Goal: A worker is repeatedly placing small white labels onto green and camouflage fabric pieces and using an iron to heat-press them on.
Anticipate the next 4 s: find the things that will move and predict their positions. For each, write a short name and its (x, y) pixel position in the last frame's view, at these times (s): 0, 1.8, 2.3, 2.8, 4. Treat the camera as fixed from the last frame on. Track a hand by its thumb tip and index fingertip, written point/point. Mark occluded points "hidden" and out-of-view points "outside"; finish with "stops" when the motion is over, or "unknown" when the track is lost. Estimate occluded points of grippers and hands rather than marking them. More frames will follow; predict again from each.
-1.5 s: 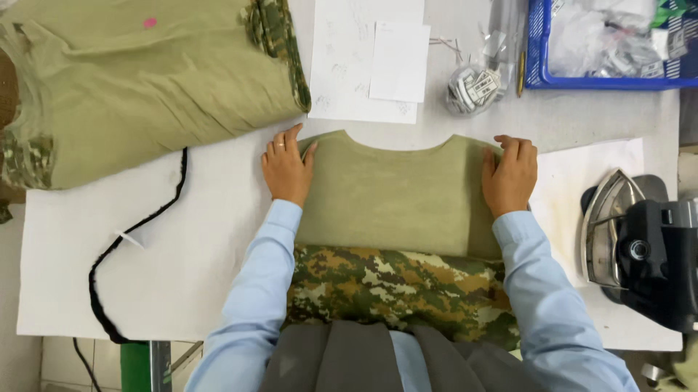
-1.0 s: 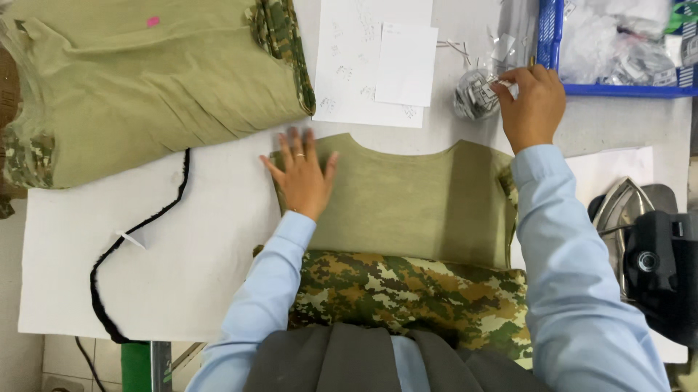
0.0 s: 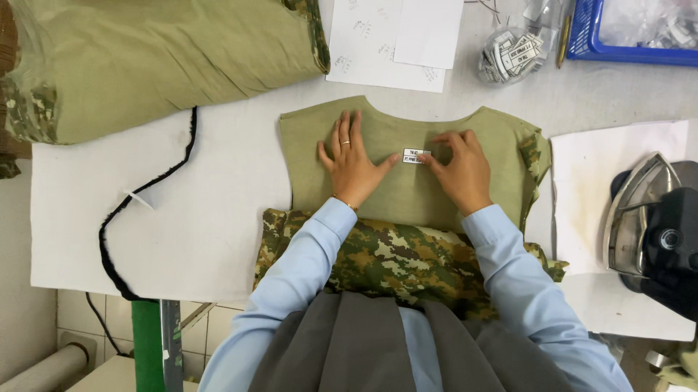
black and steel steam iron: (658, 236) (470, 176) (488, 186) (657, 232) (660, 233)
right hand: (424, 163)/(437, 148) (456, 163)/(473, 137) (471, 159)/(497, 145) (675, 195)/outside (434, 282)/(434, 265)

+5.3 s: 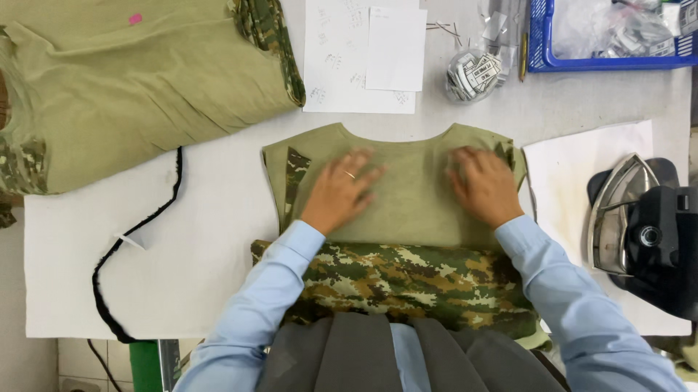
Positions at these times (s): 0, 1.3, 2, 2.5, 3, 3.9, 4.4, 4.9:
black and steel steam iron: (646, 232) (646, 232) (646, 232) (646, 232) (627, 233) (483, 187) (624, 223) (636, 236)
left hand: (376, 201)/(384, 174) (380, 187)/(344, 144) (380, 188)/(345, 143) (382, 188)/(347, 143) (311, 165)/(290, 140) (281, 162)/(272, 145) (324, 191)/(307, 172) (386, 294)/(384, 289)
right hand: (449, 177)/(454, 159) (405, 186)/(422, 173) (403, 185)/(423, 173) (401, 184)/(423, 174) (636, 203)/(649, 216) (471, 172)/(490, 147) (619, 201)/(660, 190) (400, 303)/(407, 293)

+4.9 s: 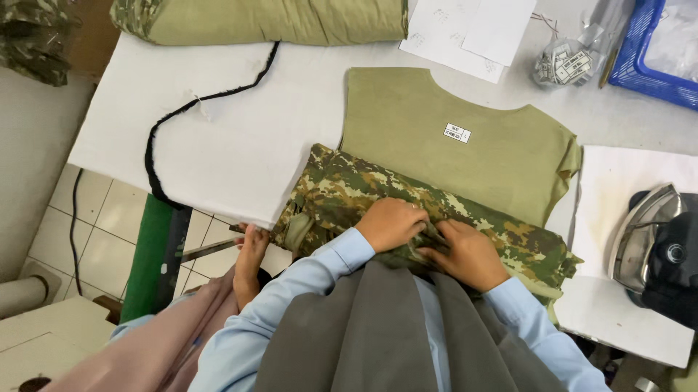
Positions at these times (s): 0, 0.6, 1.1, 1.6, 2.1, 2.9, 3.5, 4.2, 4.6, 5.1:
black and steel steam iron: (660, 248) (660, 248) (660, 248) (660, 248) (660, 248) (660, 248) (660, 248) (672, 251) (529, 141) (574, 160)
small white printed label: hidden hidden hidden hidden (582, 58) (460, 133) stops
green and camouflage shirt panel: (425, 236) (438, 238) (464, 139) stops
left hand: (426, 229)/(422, 228) (362, 219)/(371, 217) (412, 86)/(403, 82) (428, 99)/(437, 75) (419, 106)/(415, 75) (447, 138)/(430, 84) (445, 139)/(430, 85) (393, 95)/(382, 69) (376, 82)/(365, 59) (372, 85)/(362, 67)
right hand: (434, 244)/(442, 239) (502, 281)/(512, 271) (537, 132)/(549, 133) (579, 87)/(592, 84) (583, 66)/(593, 59) (471, 142)/(489, 138) (469, 145)/(491, 145) (697, 212)/(697, 234) (504, 145)/(516, 128) (564, 139)/(587, 132)

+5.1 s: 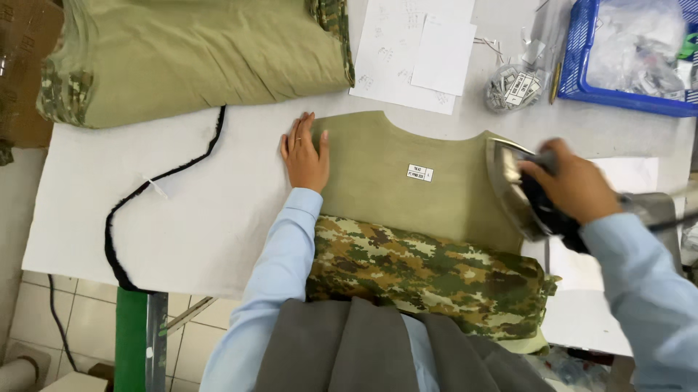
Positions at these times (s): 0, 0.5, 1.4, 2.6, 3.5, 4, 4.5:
black and steel steam iron: (534, 194) (641, 263) stops
small white printed label: hidden hidden hidden (524, 128) (423, 176) stops
green and camouflage shirt panel: hidden hidden (424, 225) (421, 187) stops
left hand: (326, 139)/(313, 122) (356, 161)/(340, 137) (337, 205)/(335, 191) (407, 189)/(412, 158) (404, 180)/(376, 136) (409, 184)/(379, 135) (340, 149)/(322, 125)
right hand: (522, 172)/(543, 160) (569, 230)/(611, 217) (511, 238)/(525, 234) (511, 126)/(516, 122) (433, 188)/(457, 180) (432, 189)/(456, 182) (669, 217)/(648, 224)

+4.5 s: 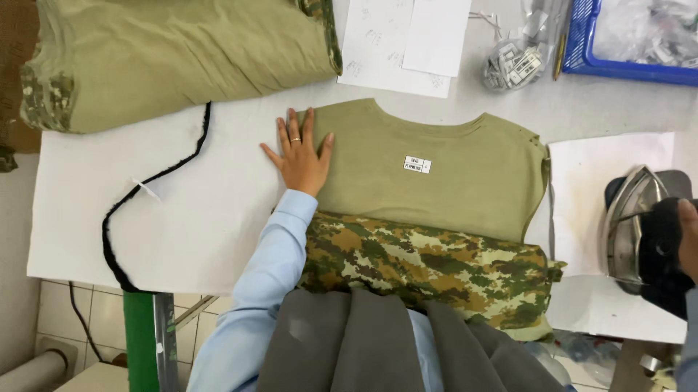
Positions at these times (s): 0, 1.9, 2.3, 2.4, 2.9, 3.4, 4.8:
green and camouflage shirt panel: hidden hidden hidden hidden (408, 266) (417, 253) (417, 172)

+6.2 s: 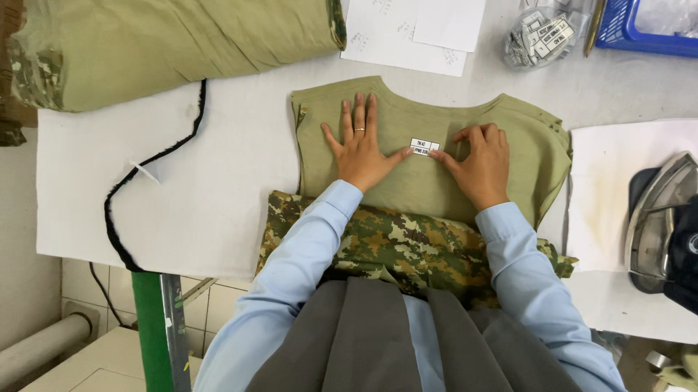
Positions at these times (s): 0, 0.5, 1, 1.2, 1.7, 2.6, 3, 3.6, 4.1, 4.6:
black and steel steam iron: (670, 231) (670, 231) (681, 233) (602, 176) (490, 163) (686, 255) stops
green and camouflage shirt panel: hidden hidden hidden hidden hidden (419, 266) (425, 255) (432, 171) (428, 162) (428, 162)
left hand: (410, 159)/(374, 104) (410, 158)/(378, 104) (349, 127)/(334, 96) (338, 122)/(332, 96) (314, 118)/(305, 94) (410, 276)/(406, 260) (342, 241)/(343, 232) (352, 117)/(339, 115) (408, 181)/(409, 146) (378, 143)/(367, 106)
right hand: (436, 162)/(462, 149) (436, 163)/(462, 149) outside (589, 173)/(616, 148) (469, 161)/(487, 132) (427, 254)/(432, 256) (517, 273)/(513, 257) (539, 140)/(551, 140) (460, 186)/(479, 148) (560, 33)/(570, 29)

